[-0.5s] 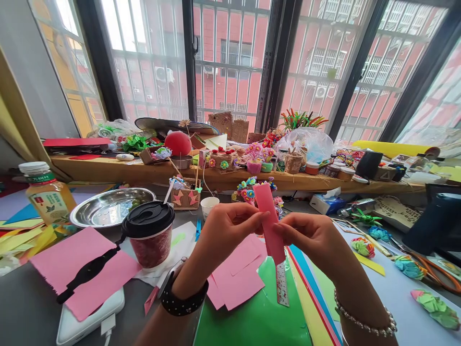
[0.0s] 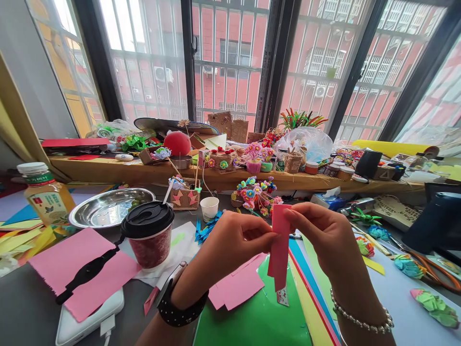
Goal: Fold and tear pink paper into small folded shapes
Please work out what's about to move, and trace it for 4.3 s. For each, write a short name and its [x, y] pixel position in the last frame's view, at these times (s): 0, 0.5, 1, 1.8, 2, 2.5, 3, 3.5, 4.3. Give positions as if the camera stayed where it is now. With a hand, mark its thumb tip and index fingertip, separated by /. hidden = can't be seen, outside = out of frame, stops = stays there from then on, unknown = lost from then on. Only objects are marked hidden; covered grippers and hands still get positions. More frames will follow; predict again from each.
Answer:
pink paper strip: [279, 246] [281, 247] [266, 220] [266, 213] [262, 208] [270, 221] [276, 244] [276, 246] [284, 243]
left hand: [280, 236]/[278, 249] [282, 237]/[283, 240] [266, 211]/[265, 217] [263, 210]/[259, 211] [258, 207]/[258, 209] [270, 223]/[273, 225] [274, 234]/[275, 243] [274, 226]/[272, 232] [270, 219]/[272, 223]
right hand: [286, 215]/[283, 219] [285, 213]/[283, 218] [270, 225]/[266, 229] [268, 229]/[267, 225] [268, 226]/[268, 229] [279, 221]/[277, 227] [277, 219]/[277, 221] [278, 220]/[275, 223] [276, 224]/[272, 227]

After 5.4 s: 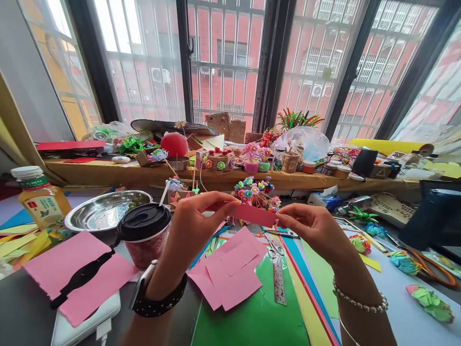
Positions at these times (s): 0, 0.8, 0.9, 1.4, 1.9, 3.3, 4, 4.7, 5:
pink paper strip: [254, 214] [262, 226] [261, 227] [260, 224] [261, 225] [262, 223] [245, 211] [255, 225] [254, 217]
left hand: [237, 204]/[239, 205] [257, 223]/[258, 224] [256, 224]/[256, 224] [236, 218]/[241, 220] [258, 223]/[260, 221] [248, 221]/[251, 222] [230, 213]/[233, 214] [248, 223]/[251, 216] [236, 217]/[240, 219]
right hand: [278, 217]/[274, 221] [265, 226]/[260, 227] [265, 228]/[261, 230] [273, 224]/[269, 227] [270, 226]/[263, 228] [273, 219]/[265, 221] [286, 209]/[283, 209] [267, 225]/[261, 226] [278, 215]/[273, 215]

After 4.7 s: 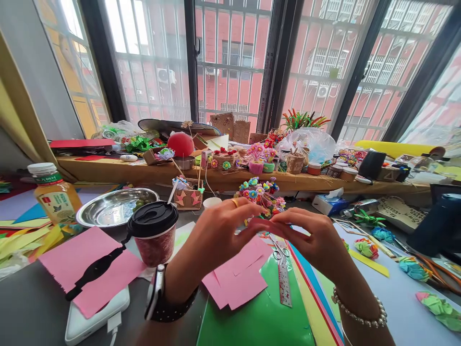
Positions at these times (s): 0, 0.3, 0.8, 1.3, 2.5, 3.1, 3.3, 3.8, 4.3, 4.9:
pink paper strip: [265, 225] [264, 217] [286, 212] [286, 219] [280, 223] [277, 230] [275, 233] [272, 236] [269, 234] [267, 247]
left hand: [259, 223]/[261, 216] [247, 216]/[250, 219] [264, 209]/[264, 217] [289, 245]/[283, 218] [280, 222]/[289, 215] [277, 215]/[276, 232] [274, 210]/[274, 225] [273, 210]/[272, 225] [272, 210]/[276, 214] [277, 226]/[278, 238]
right hand: [277, 225]/[270, 226] [287, 216]/[282, 215] [290, 226]/[285, 200] [283, 232]/[276, 214] [292, 215]/[280, 208] [294, 212]/[283, 198] [288, 214]/[282, 197] [285, 221]/[279, 205] [284, 222]/[273, 205] [284, 220]/[281, 221]

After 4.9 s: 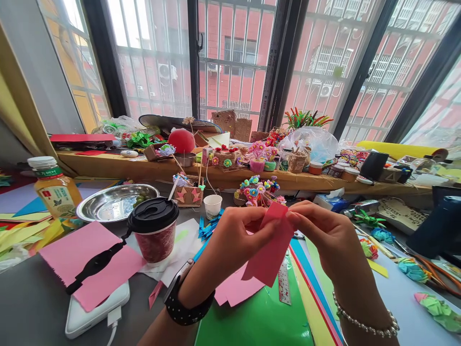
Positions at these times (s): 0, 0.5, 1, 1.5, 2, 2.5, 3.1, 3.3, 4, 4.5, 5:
pink paper strip: [270, 245] [269, 244] [266, 248] [258, 244] [253, 239] [265, 208] [261, 185] [269, 178] [282, 194] [290, 196] [290, 189]
left hand: [280, 224]/[280, 237] [282, 223]/[282, 235] [280, 225]/[279, 237] [274, 218]/[272, 227] [265, 217]/[263, 229] [264, 204]/[249, 174] [274, 202]/[276, 204] [273, 203]/[277, 202] [280, 214]/[265, 188] [281, 218]/[264, 188] [285, 216]/[266, 185]
right hand: [287, 218]/[284, 220] [287, 218]/[285, 220] [288, 212]/[285, 222] [277, 216]/[280, 233] [284, 218]/[285, 232] [291, 203]/[295, 213] [286, 208]/[287, 219] [284, 212]/[278, 219] [293, 233]/[285, 231] [294, 233]/[288, 231] [289, 217]/[287, 219]

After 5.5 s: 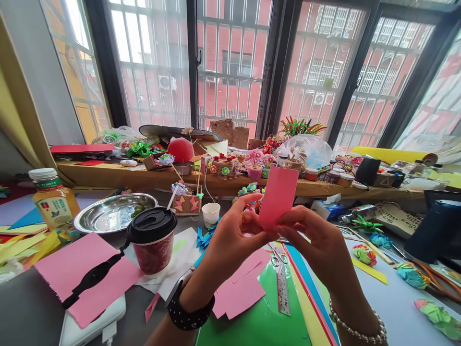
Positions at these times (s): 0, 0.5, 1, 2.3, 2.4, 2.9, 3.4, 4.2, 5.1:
pink paper strip: [278, 200] [273, 195] [270, 198] [258, 197] [258, 197] [254, 197] [252, 196] [252, 195] [264, 205]
left hand: [281, 232]/[264, 199] [280, 227]/[264, 198] [279, 226]/[269, 206] [274, 219]/[269, 206] [276, 219]/[270, 204] [273, 215]/[268, 205] [271, 213]/[263, 200] [269, 213]/[260, 196] [277, 222]/[264, 201]
right hand: [279, 227]/[279, 227] [282, 218]/[281, 216] [279, 222]/[278, 227] [274, 230]/[272, 236] [273, 228]/[271, 235] [271, 228]/[275, 237] [273, 223]/[274, 237] [273, 220]/[272, 239] [289, 215]/[288, 239]

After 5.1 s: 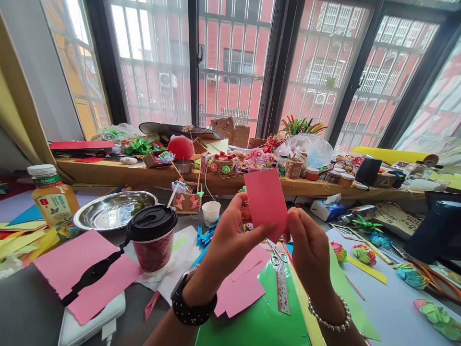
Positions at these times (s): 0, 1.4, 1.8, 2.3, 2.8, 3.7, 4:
pink paper strip: [267, 204] [272, 234] [265, 231] [263, 231] [265, 232] [266, 241] [267, 241]
left hand: [279, 222]/[266, 200] [273, 217]/[277, 220] [267, 211]/[271, 215] [269, 214]/[268, 217] [273, 218]/[275, 222] [276, 224]/[275, 231] [278, 224]/[275, 232]
right hand: [292, 215]/[290, 239] [289, 216]/[282, 204] [280, 223]/[270, 201] [284, 224]/[269, 204] [278, 217]/[275, 216] [278, 217]/[275, 221] [281, 217]/[278, 222]

